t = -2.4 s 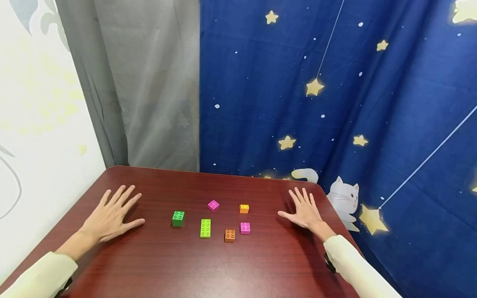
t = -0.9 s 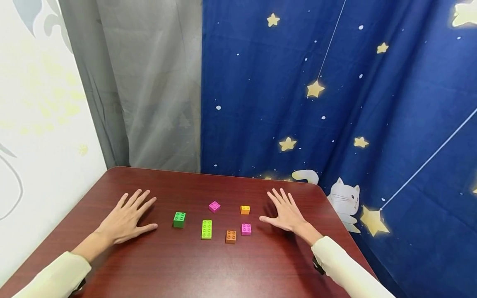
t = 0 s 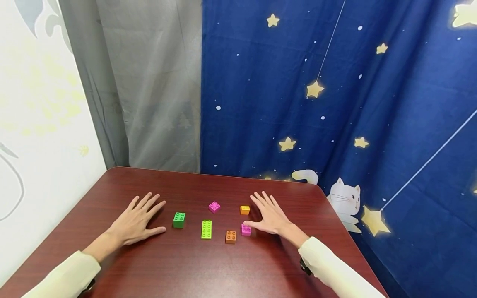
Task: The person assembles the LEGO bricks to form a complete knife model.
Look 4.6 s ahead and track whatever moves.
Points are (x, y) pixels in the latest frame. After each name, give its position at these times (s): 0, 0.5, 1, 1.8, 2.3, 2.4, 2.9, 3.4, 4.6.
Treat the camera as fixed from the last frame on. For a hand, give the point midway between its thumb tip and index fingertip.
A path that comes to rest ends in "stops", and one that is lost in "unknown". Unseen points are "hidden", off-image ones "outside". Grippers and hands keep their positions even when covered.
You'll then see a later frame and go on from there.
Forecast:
dark green square brick: (180, 220) (180, 220) (180, 220) (180, 220) (180, 220) (180, 220) (181, 223) (183, 225) (190, 223)
lime green long brick: (206, 229) (206, 229) (206, 229) (206, 229) (206, 229) (206, 229) (207, 232) (207, 229) (205, 217)
left hand: (161, 216) (165, 218) (170, 222) (174, 223) (175, 223) (176, 223) (176, 224) (178, 226) (185, 225)
right hand: (244, 210) (230, 217) (221, 227) (206, 233) (201, 233) (201, 234) (199, 235) (199, 233) (197, 220)

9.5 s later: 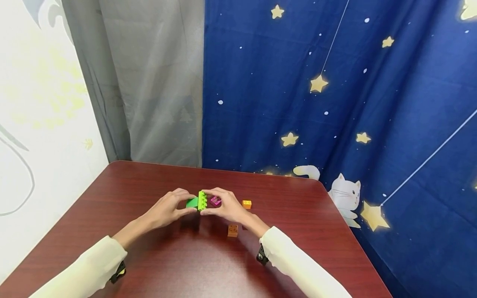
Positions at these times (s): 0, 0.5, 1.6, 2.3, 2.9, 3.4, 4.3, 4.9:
dark green square brick: (192, 204) (194, 203) (192, 208) (193, 211) (195, 224) (196, 228) stops
lime green long brick: (203, 200) (204, 201) (201, 206) (201, 209) (201, 216) (197, 219) stops
left hand: (192, 206) (192, 205) (192, 209) (193, 213) (190, 215) (190, 219) (189, 224) (190, 225)
right hand: (197, 203) (198, 203) (195, 207) (195, 210) (194, 217) (194, 217) (208, 214) (226, 220)

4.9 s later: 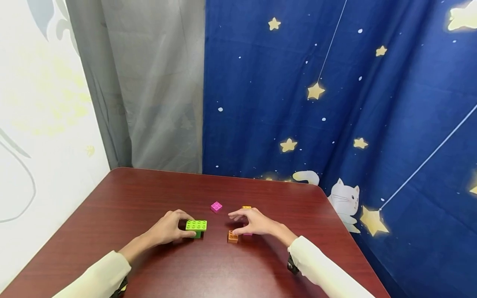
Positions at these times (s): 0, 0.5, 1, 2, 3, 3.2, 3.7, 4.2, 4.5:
brownish orange square brick: (233, 237) (233, 237) (233, 235) (230, 228) (214, 217) (208, 217) (197, 220) stops
right hand: (226, 226) (228, 231) (228, 238) (226, 230) (208, 219) (203, 220) (193, 223) stops

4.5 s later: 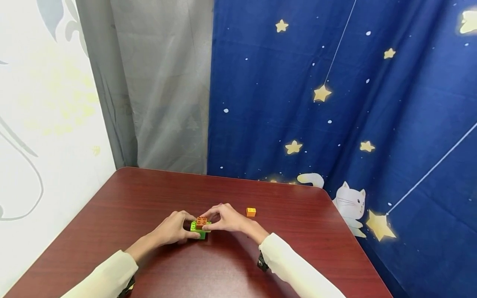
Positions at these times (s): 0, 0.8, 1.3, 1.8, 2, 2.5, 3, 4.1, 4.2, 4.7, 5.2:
right hand: (197, 225) (196, 227) (196, 228) (196, 227) (196, 227) (196, 227) (197, 227) (218, 225) (222, 225) (237, 225) (246, 231)

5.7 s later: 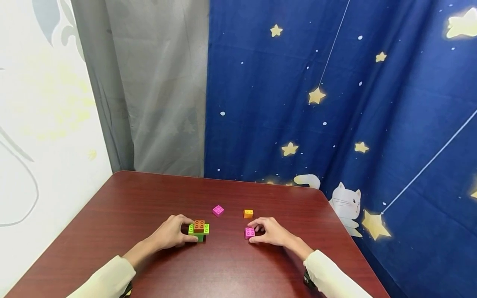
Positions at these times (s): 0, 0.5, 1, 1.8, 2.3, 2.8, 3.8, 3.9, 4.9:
pink square brick: (250, 233) (250, 233) (249, 229) (244, 224) (236, 219) (230, 216) (213, 215) (211, 215) (199, 221)
right hand: (245, 235) (245, 235) (243, 231) (238, 226) (230, 221) (223, 219) (206, 218) (204, 218) (193, 223)

